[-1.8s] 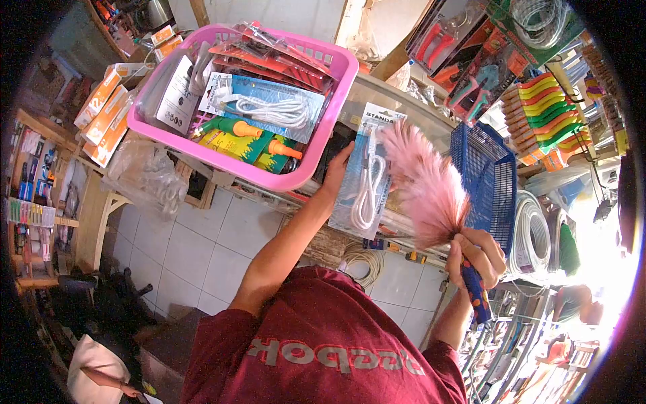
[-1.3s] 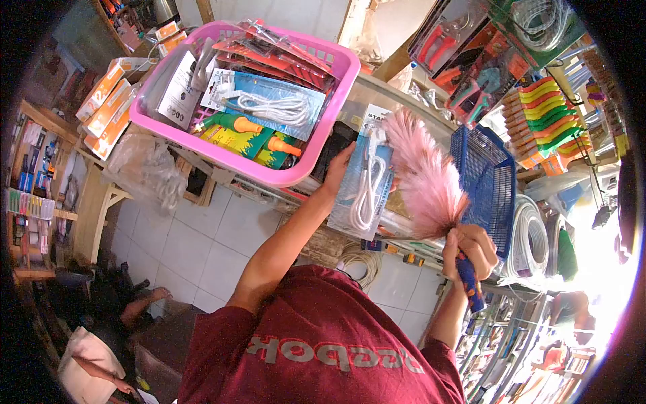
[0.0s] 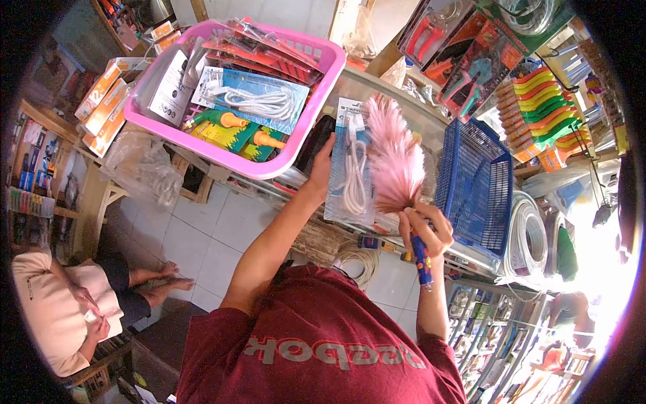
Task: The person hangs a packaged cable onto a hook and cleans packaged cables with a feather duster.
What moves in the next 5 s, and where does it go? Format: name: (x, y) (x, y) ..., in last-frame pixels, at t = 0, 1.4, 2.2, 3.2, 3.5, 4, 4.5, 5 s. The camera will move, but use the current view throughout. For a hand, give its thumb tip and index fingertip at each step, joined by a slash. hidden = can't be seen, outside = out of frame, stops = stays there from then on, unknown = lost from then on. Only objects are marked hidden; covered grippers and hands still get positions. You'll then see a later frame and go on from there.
packaged white cable on blue card: (352, 162) (361, 158) (352, 144) (230, 281) (211, 282) (205, 278) (204, 283) (192, 294)
pink feather duster: (400, 180) (397, 178) (412, 169) (295, 216) (275, 229) (266, 217) (258, 211) (258, 219)
left hand: (332, 133)/(358, 142) (339, 133)/(368, 145) (320, 128)/(351, 126) (196, 269)/(230, 251) (182, 273)/(215, 259) (175, 273)/(210, 258) (174, 280)/(209, 267) (165, 288)/(205, 275)
right hand: (404, 213)/(410, 212) (387, 225)/(396, 214) (435, 237)/(428, 224) (412, 195)/(393, 201) (370, 186)/(356, 199) (347, 179)/(345, 193) (351, 183)/(346, 195) (353, 191)/(341, 203)

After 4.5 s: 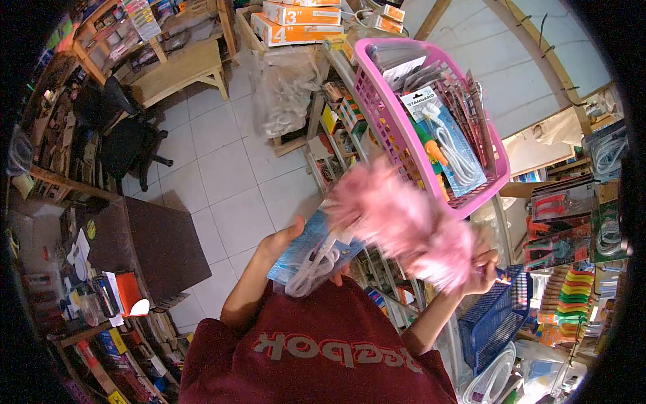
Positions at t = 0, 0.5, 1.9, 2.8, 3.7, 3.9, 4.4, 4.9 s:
packaged white cable on blue card: (318, 242) (316, 248) hidden (340, 227) (337, 231) (337, 232) (342, 237) (344, 236)
pink feather duster: (414, 230) (410, 235) (414, 248) (425, 267) (417, 237) (425, 250) (418, 291) (408, 294)
right hand: (494, 266)/(481, 269) (491, 270)/(475, 271) (489, 271)/(478, 271) (488, 280)/(480, 278) (481, 276)/(471, 278) (492, 281)/(479, 280) (491, 291)/(481, 292) (486, 294)/(476, 290)

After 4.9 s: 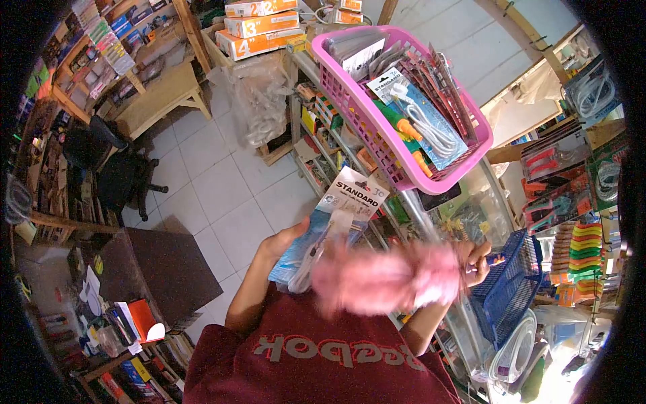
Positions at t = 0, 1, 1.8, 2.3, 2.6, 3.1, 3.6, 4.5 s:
packaged white cable on blue card: (330, 227) (342, 219) (345, 196) (381, 212) (380, 215) (385, 229) (397, 220) (417, 217)
pink feather duster: (404, 275) (438, 225) (458, 167) (475, 144) (496, 176) (494, 197) (502, 213) (517, 195)
left hand: (305, 216)/(330, 228) (324, 202)/(350, 223) (326, 181)/(358, 184) (364, 212)/(394, 206) (365, 226)/(384, 216) (389, 244)/(380, 208) (399, 245)/(390, 205) (418, 246)/(408, 191)
right hand: (486, 263)/(475, 261) (496, 272)/(483, 274) (523, 166)/(532, 157) (543, 171)/(547, 162) (565, 187)/(564, 181) (558, 174)/(565, 165) (567, 191)/(574, 178) (569, 194)/(577, 192)

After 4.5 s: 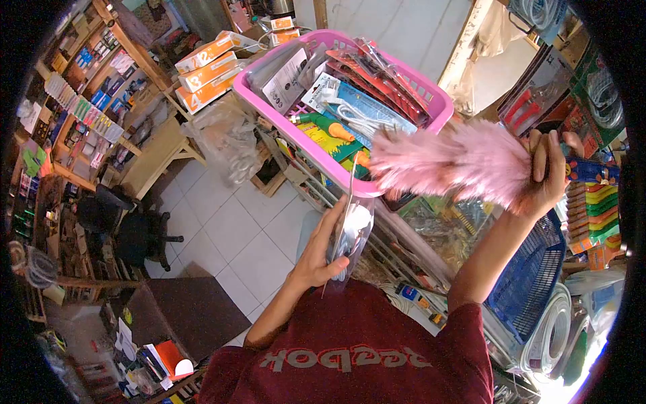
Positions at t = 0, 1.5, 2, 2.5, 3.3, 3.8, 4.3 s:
pink feather duster: (476, 165) (465, 169) (470, 171) (467, 194) (463, 192) (468, 177) (465, 173)
right hand: (553, 137)/(564, 129) (535, 120)/(543, 116) (542, 126)/(552, 122) (547, 131)/(559, 131) (545, 131)/(552, 127) (540, 126)/(545, 123) (528, 119)/(534, 116)

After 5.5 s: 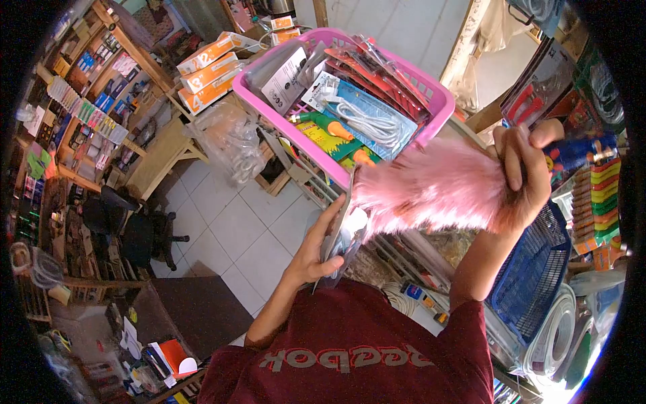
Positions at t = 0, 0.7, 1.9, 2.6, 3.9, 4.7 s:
packaged white cable on blue card: (343, 228) (347, 229) (347, 227) (345, 227) (346, 229) (382, 241)
pink feather duster: (462, 186) (476, 190) (484, 170) (468, 231) (441, 257) (464, 289)
left hand: (344, 263)/(337, 197) (350, 263)/(338, 196) (344, 263)/(338, 200) (345, 265)/(340, 198) (345, 264)/(338, 197) (381, 270)/(380, 211)
right hand: (522, 136)/(535, 138) (562, 184)/(571, 200) (535, 166)/(570, 148) (510, 277)/(545, 275) (476, 306)/(496, 315) (488, 359)/(488, 364)

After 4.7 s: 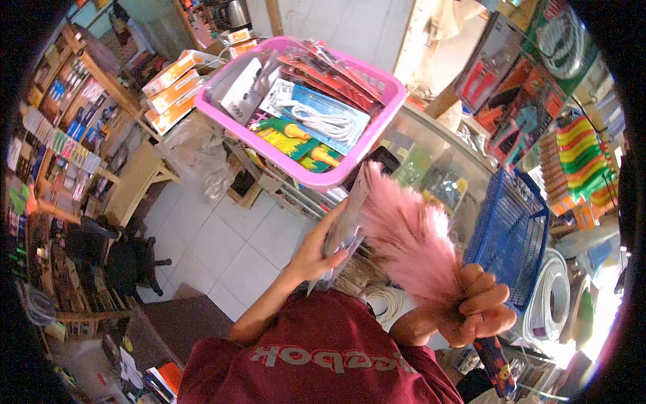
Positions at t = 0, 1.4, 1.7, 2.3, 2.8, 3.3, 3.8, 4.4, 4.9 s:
packaged white cable on blue card: (346, 228) (265, 279) (253, 280) (237, 287) (243, 280) (279, 262) (273, 260) (266, 258) (260, 256)
pink feather duster: (429, 258) (292, 274) (257, 275) (219, 279) (269, 263) (290, 256) (301, 252) (282, 255) (313, 250)
left hand: (349, 256)/(341, 201) (262, 279)/(275, 243) (250, 286)/(263, 250) (232, 293)/(241, 258) (240, 289)/(247, 254) (276, 274)/(284, 239) unknown
right hand: (470, 324)/(473, 330) (321, 306)/(335, 305) (268, 309)/(285, 317) (226, 304)/(240, 306) (250, 277)/(251, 283) (296, 271)/(298, 280) (310, 260)/(313, 267) (325, 269)/(332, 279) (348, 254)/(350, 265)

